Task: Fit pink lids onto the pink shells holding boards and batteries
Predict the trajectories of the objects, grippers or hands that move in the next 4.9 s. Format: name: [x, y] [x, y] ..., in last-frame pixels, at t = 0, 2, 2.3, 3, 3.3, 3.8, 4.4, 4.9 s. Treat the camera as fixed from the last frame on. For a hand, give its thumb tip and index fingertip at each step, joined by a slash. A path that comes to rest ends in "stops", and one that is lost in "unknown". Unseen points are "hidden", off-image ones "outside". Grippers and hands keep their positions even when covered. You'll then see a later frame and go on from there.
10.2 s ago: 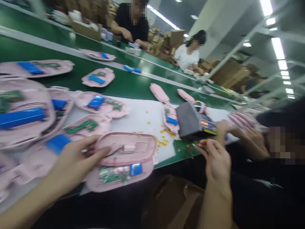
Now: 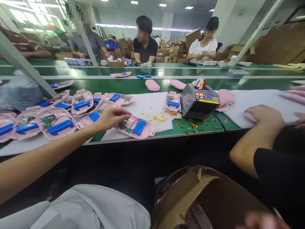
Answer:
pink oval lid: hidden hidden [125, 119] [122, 118] [120, 116] [124, 115] [120, 126] [141, 74]
pink shell with board and battery: [135, 127] [123, 129] [123, 129] [123, 129] [123, 129] [123, 129] [116, 134] hidden
right hand: [213, 118]/[214, 115] [201, 100]/[197, 108] [192, 107]/[194, 114] [118, 112]/[121, 114] [113, 107]/[116, 113] [121, 104]/[124, 104] [122, 143]/[120, 117] [139, 79]/[146, 70]

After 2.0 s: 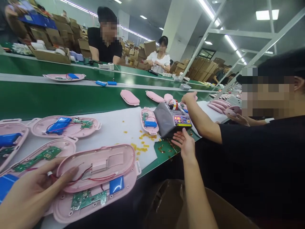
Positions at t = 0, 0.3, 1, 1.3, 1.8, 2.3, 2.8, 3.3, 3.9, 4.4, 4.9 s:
pink oval lid: hidden [94, 171] [82, 177] [78, 176] [84, 169] [81, 196] [109, 87] [118, 102] stops
pink shell with board and battery: [95, 196] [95, 196] [95, 196] [95, 196] [95, 196] [82, 210] hidden hidden hidden hidden hidden
pink oval lid: hidden hidden hidden hidden hidden [118, 132] [118, 132] [118, 145] [118, 166] [110, 172] [129, 153]
pink shell with board and battery: hidden hidden hidden hidden hidden [119, 143] [119, 143] [120, 156] [121, 177] [115, 179] [124, 174]
right hand: [182, 126]/[178, 132] [182, 141]/[182, 145] [80, 166]/[88, 168] [71, 167]/[79, 173] [86, 153]/[92, 149] [95, 221]/[85, 174] [108, 96]/[117, 85] [182, 127]/[174, 137] [183, 136]/[185, 137] [117, 182]/[109, 149] [128, 143]/[129, 125]

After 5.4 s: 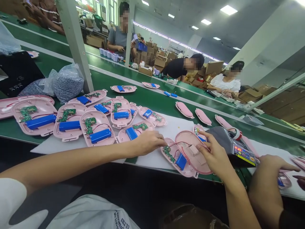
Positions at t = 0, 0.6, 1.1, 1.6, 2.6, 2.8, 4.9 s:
pink oval lid: [193, 151] [189, 154] [187, 151] [182, 150] [181, 146] [181, 147] hidden
left hand: [163, 145]/[165, 148] [167, 146]/[168, 148] [176, 143]/[173, 134] [173, 142]/[173, 138] [173, 143]/[175, 141] [172, 144]/[172, 142] unknown
right hand: [197, 143]/[197, 133] [192, 146]/[191, 136] [188, 142]/[186, 131] [178, 140]/[177, 130] [173, 140]/[176, 142] [174, 140]/[181, 142] outside

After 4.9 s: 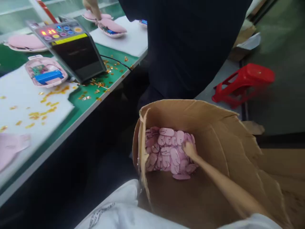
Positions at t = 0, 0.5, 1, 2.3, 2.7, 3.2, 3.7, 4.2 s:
pink oval lid: hidden hidden [133, 127] [44, 100] [52, 100] [44, 119] [38, 148] [51, 140]
pink shell with board and battery: hidden [8, 153] outside outside stops

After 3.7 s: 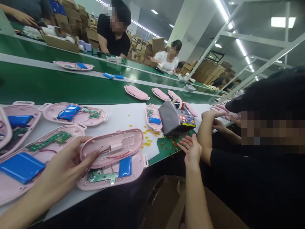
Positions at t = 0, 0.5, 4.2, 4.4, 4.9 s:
pink oval lid: [112, 147] [121, 147] [128, 93] stops
pink oval lid: hidden hidden [170, 166] [137, 155] [117, 151]
pink shell with board and battery: outside outside [118, 167] [118, 178] [117, 188]
left hand: [103, 150]/[98, 144] [101, 150]/[100, 146] [106, 152]/[111, 152] [84, 153]/[94, 150] [94, 154]/[90, 135]
right hand: [195, 131]/[187, 137] [184, 134]/[184, 138] [182, 188]/[174, 168] [143, 162]/[142, 149] [127, 152]/[131, 140]

